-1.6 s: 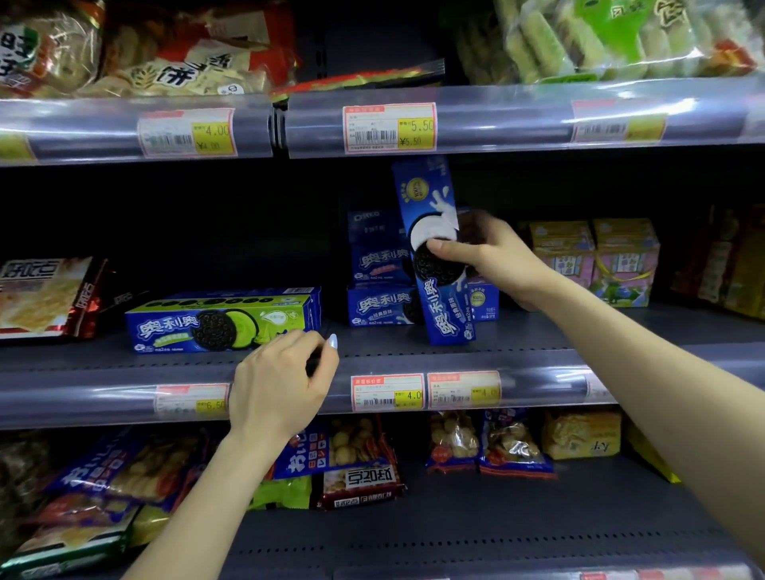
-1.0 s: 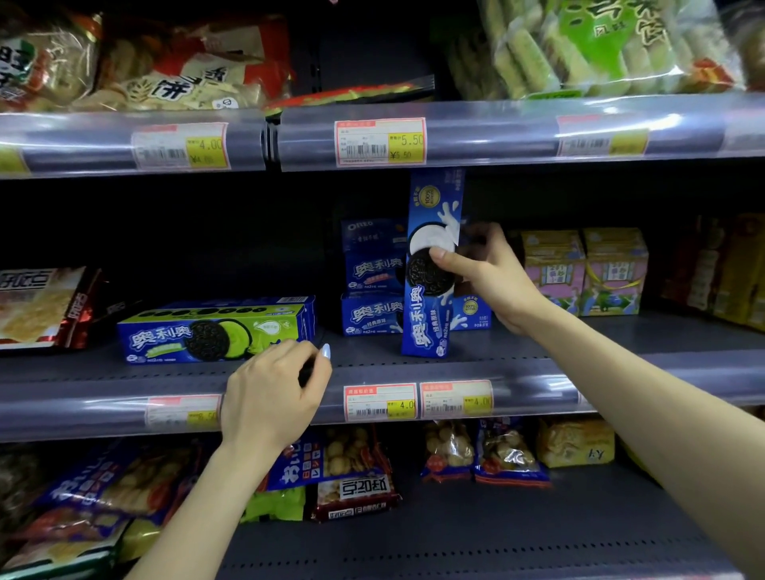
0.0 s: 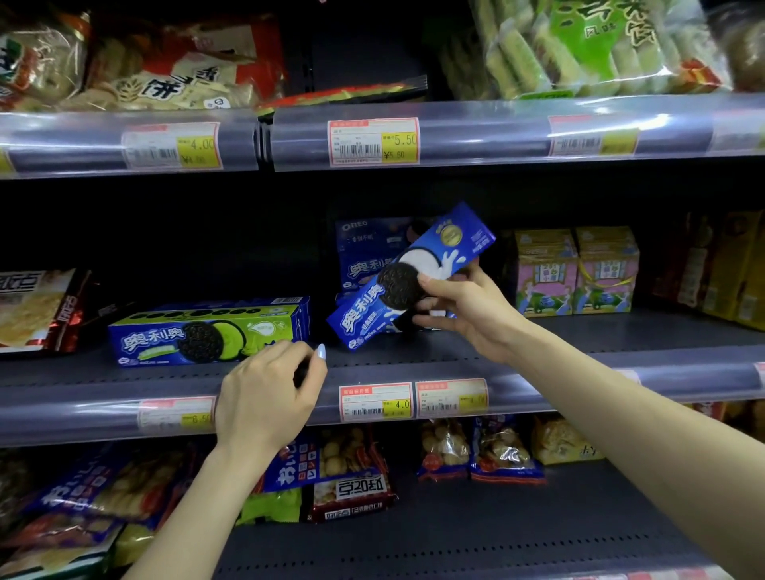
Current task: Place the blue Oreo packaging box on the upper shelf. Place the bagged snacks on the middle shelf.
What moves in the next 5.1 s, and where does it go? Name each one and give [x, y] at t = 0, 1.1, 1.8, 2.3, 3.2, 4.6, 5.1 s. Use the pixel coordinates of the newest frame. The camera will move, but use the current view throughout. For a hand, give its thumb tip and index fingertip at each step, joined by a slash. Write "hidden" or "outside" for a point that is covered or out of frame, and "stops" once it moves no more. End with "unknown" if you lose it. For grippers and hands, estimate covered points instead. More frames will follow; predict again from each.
blue Oreo box: [410, 276] [417, 321] stops
blue bag of round biscuits: hidden hidden hidden hidden [244, 472] [228, 456] [231, 454]
left hand: [313, 352]/[309, 372] [315, 350]/[309, 373] [315, 351]/[309, 373] [316, 351]/[313, 367] [384, 545]/[375, 519] [220, 486]/[242, 445] [229, 482]/[232, 463]
right hand: [416, 280]/[428, 269] [453, 323]/[485, 287] [450, 324]/[473, 292] [451, 325]/[482, 289] [505, 477]/[507, 467] [359, 471]/[359, 455] [371, 476]/[364, 461]

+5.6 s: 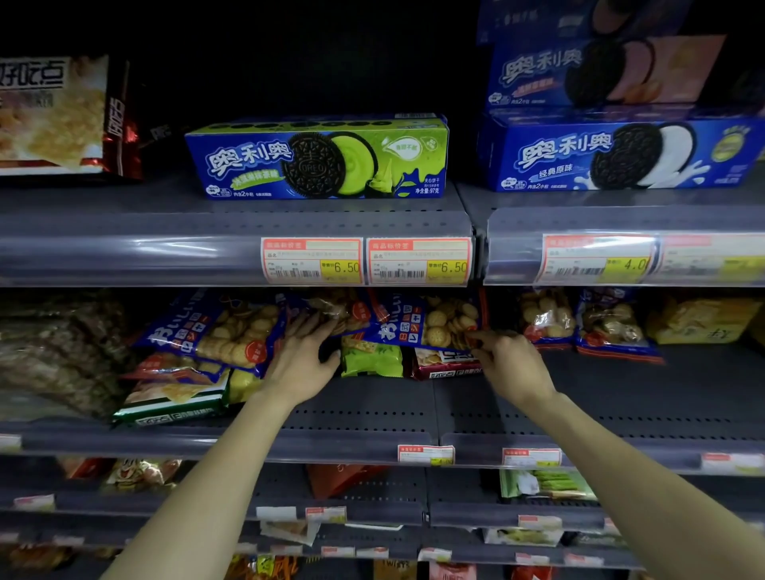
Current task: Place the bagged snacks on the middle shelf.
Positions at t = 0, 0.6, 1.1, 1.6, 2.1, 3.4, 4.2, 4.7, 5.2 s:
blue bag of round biscuits: [424, 322] [445, 332] [445, 333] [453, 340] [463, 345] [541, 362] [660, 351] [633, 335] [624, 327]
blue bag of round biscuits: [332, 311] [335, 316] [332, 315] [344, 327] [356, 338] [457, 350] [591, 351] [585, 332] [575, 322]
left hand: [339, 350]/[333, 311] [344, 350]/[331, 315] [338, 331]/[328, 317] [368, 360]/[349, 327] [370, 379]/[359, 339] [457, 401]/[413, 305] [584, 401]/[534, 302] [577, 368]/[545, 289] [549, 339]/[543, 278]
right hand: [479, 348]/[468, 330] [492, 369]/[486, 346] [493, 373]/[488, 350] [483, 346]/[488, 334] [465, 359]/[507, 311] [543, 393]/[562, 372] [664, 374]/[683, 346] [638, 346]/[663, 330] [639, 330]/[659, 309]

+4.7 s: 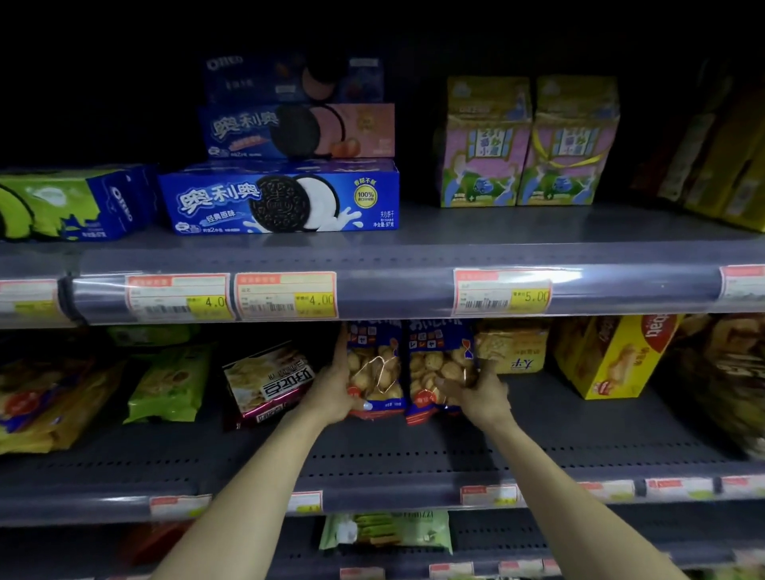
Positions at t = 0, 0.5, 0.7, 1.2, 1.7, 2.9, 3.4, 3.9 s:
blue bag of round biscuits: [440, 368] [432, 360] [433, 360] [432, 360] [425, 361] [402, 361] stops
left hand: [375, 404]/[350, 326] [361, 375]/[352, 314] [364, 379]/[354, 318] [363, 377]/[354, 319] [321, 385]/[303, 329] [155, 417]/[148, 394] [129, 402]/[127, 387] [134, 390]/[137, 387]
right hand: [434, 379]/[470, 362] [439, 363]/[464, 342] [440, 363]/[467, 344] [441, 359]/[468, 342] [426, 375]/[465, 356] [165, 387]/[216, 386] [161, 392]/[179, 383] [174, 399]/[204, 366]

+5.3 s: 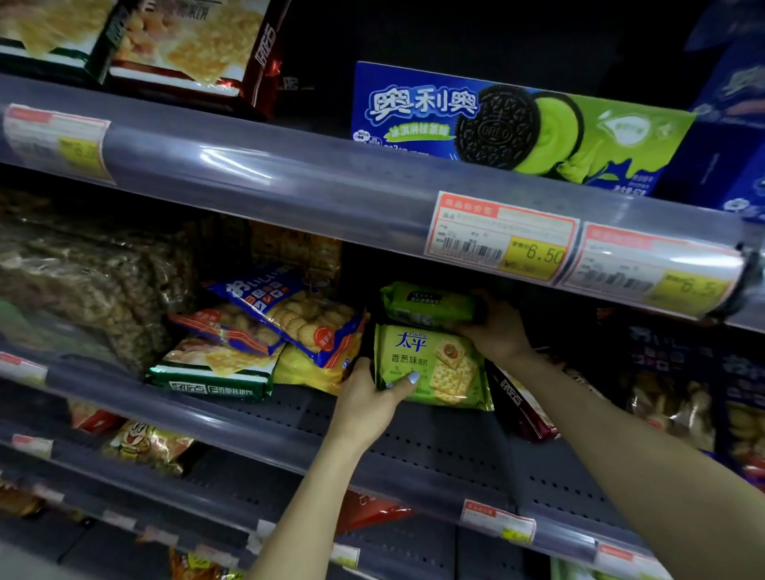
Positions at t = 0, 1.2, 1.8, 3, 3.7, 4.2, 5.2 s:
olive green cracker pack: [433, 367] [416, 382] [420, 388] [382, 374] [400, 372] [389, 357] [427, 349]
bright green cracker pack: [430, 306] [456, 351] [445, 354] [458, 373] [472, 393] [452, 394] [446, 398]
left hand: [415, 372]/[396, 364] [407, 382]/[387, 352] [394, 335]/[385, 337] [412, 364]/[390, 344] [412, 340]/[394, 336] [428, 383]/[405, 344] [418, 403]/[401, 356]
right hand: [442, 325]/[461, 294] [476, 388]/[492, 347] [474, 399]/[480, 366] [488, 392]/[501, 371] [470, 355]/[454, 321] [429, 356]/[431, 337] [466, 416]/[477, 364]

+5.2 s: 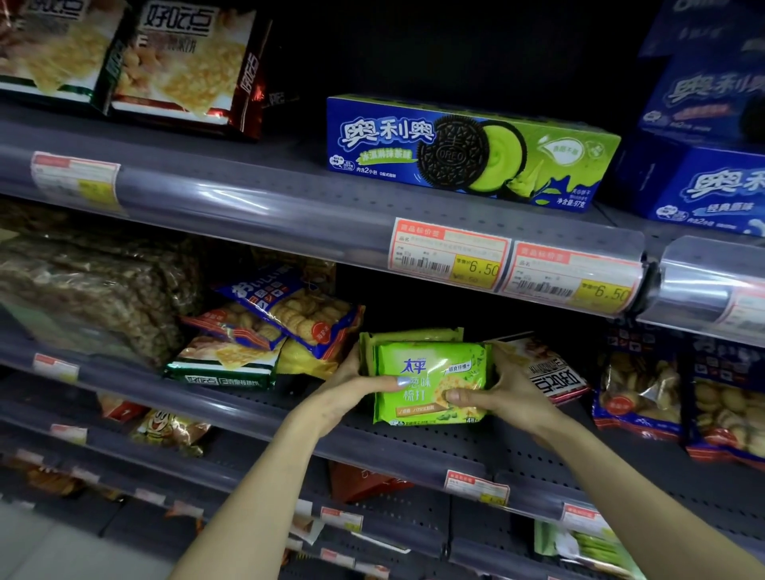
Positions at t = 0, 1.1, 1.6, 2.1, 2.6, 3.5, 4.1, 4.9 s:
blue bag of round biscuits: [293, 310] [293, 310] [286, 303] [296, 303] [286, 303] [270, 305] [296, 314] [296, 314]
olive green cracker pack: [410, 341] [422, 349] [425, 350] [426, 347] [426, 348] [425, 347] [427, 348] [443, 350]
bright green cracker pack: [432, 383] [423, 398] [423, 400] [422, 399] [423, 399] [423, 399] [425, 400] [438, 403]
yellow cracker pack: [307, 358] [307, 358] [307, 358] [307, 358] [307, 358] [307, 358] [307, 358] [334, 332]
left hand: [404, 389]/[390, 346] [391, 396]/[373, 336] [335, 325]/[329, 320] [339, 324]/[309, 306] [332, 315]/[306, 306] [279, 309]/[248, 294] [346, 391]/[334, 353] [328, 386]/[330, 367]
right hand: [446, 399]/[460, 352] [434, 419]/[452, 358] [433, 421]/[454, 360] [431, 420]/[458, 354] [431, 421]/[452, 358] [432, 422]/[457, 353] [436, 424]/[465, 351] [451, 418]/[492, 347]

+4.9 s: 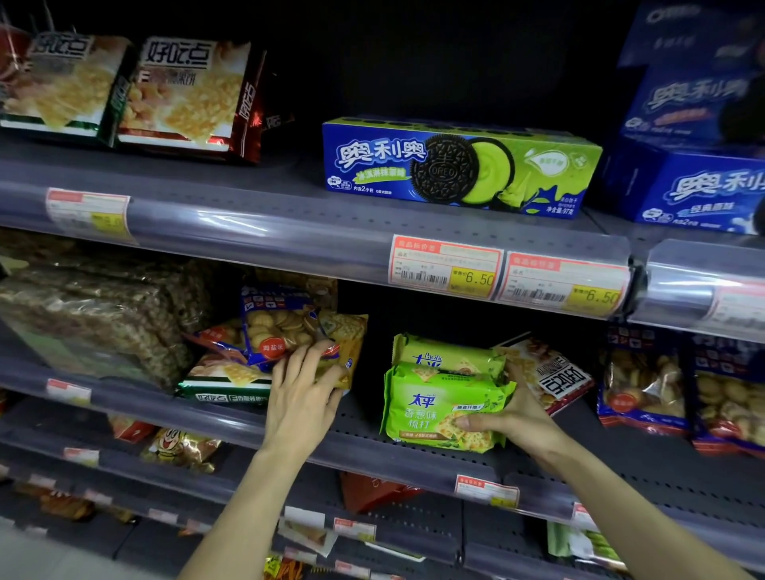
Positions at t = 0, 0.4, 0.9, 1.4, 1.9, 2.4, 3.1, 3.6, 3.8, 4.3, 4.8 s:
olive green cracker pack: [447, 356] [450, 357] [464, 363] [467, 365] [468, 363] [469, 363] [495, 345] [586, 357] [639, 374] outside outside
bright green cracker pack: [445, 409] [447, 409] [461, 417] [466, 418] [467, 417] [466, 417] [503, 395] [594, 381] [642, 391] outside outside
yellow cracker pack: [341, 347] [347, 350] [404, 389] [404, 406] [406, 402] [406, 382] [479, 426] outside outside outside outside
left hand: [336, 397]/[337, 378] [341, 396]/[338, 392] [385, 431]/[384, 427] [359, 416]/[333, 397] [376, 398]/[335, 406] [355, 389]/[330, 353] [365, 405]/[363, 353] [535, 413]/[518, 367] [624, 437]/[583, 384] outside outside
right hand: [458, 423]/[494, 350] [462, 429]/[497, 351] [477, 434]/[509, 355] [481, 435]/[516, 354] [482, 434]/[516, 354] [481, 436]/[516, 356] [500, 418]/[523, 358] [609, 423]/[603, 378] [680, 437]/[659, 395] outside outside

